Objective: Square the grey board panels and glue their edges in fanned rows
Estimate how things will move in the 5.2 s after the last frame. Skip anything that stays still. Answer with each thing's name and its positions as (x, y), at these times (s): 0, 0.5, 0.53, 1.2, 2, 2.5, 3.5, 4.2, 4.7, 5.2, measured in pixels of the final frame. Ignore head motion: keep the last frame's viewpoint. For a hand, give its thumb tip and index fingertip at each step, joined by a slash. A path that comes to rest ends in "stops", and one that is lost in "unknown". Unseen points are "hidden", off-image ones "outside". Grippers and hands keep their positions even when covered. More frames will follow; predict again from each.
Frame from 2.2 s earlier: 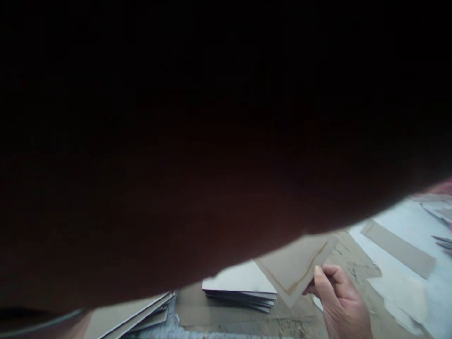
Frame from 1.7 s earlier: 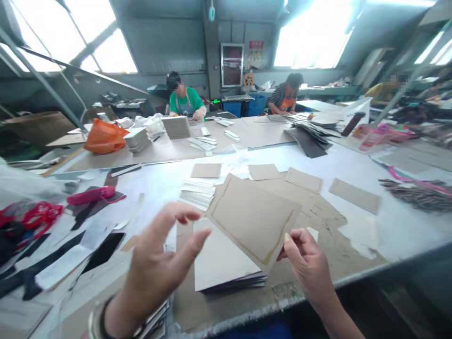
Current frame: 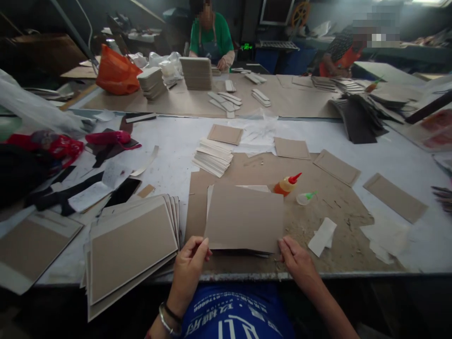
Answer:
left hand: (209, 240)/(209, 250) (209, 239)/(205, 252) (209, 238)/(205, 252) (210, 240)/(202, 254) (210, 242)/(203, 254) (211, 241)/(202, 254) (211, 241)/(203, 250) (210, 246)/(205, 240) stops
right hand: (280, 241)/(283, 255) (274, 235)/(278, 245) (273, 235)/(278, 245) (272, 232)/(278, 245) (272, 233)/(277, 245) (273, 233)/(277, 244) (273, 235)/(276, 245) (274, 235)/(275, 244) stops

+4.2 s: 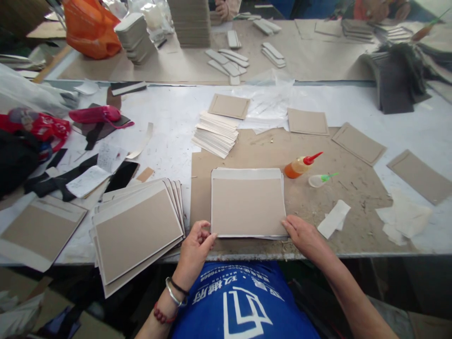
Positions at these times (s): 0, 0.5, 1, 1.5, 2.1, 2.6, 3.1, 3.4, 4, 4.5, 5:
left hand: (216, 234)/(210, 227) (217, 236)/(212, 226) (217, 236)/(213, 227) (216, 236)/(213, 226) (217, 237)/(213, 227) (218, 238)/(212, 227) (215, 238)/(212, 227) (213, 238)/(214, 227) (248, 213)/(245, 192) (251, 216)/(247, 192) (251, 216)/(247, 192)
right hand: (285, 222)/(286, 230) (285, 222)/(283, 229) (283, 222)/(282, 228) (284, 221)/(283, 227) (284, 221)/(282, 228) (284, 221)/(283, 228) (284, 222)/(284, 227) (283, 222)/(284, 228) (285, 222)/(284, 227) (287, 225)/(285, 231) (253, 201)/(256, 180)

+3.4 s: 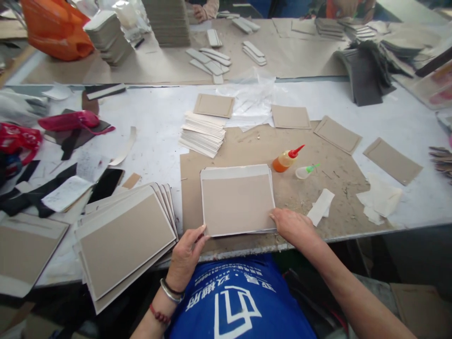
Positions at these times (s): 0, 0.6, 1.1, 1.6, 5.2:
left hand: (206, 238)/(207, 227) (239, 210)/(234, 190) (242, 212)/(236, 189) (242, 212)/(237, 189) unknown
right hand: (273, 215)/(275, 221) (275, 214)/(274, 220) (277, 217)/(275, 223) (243, 198)/(245, 177) unknown

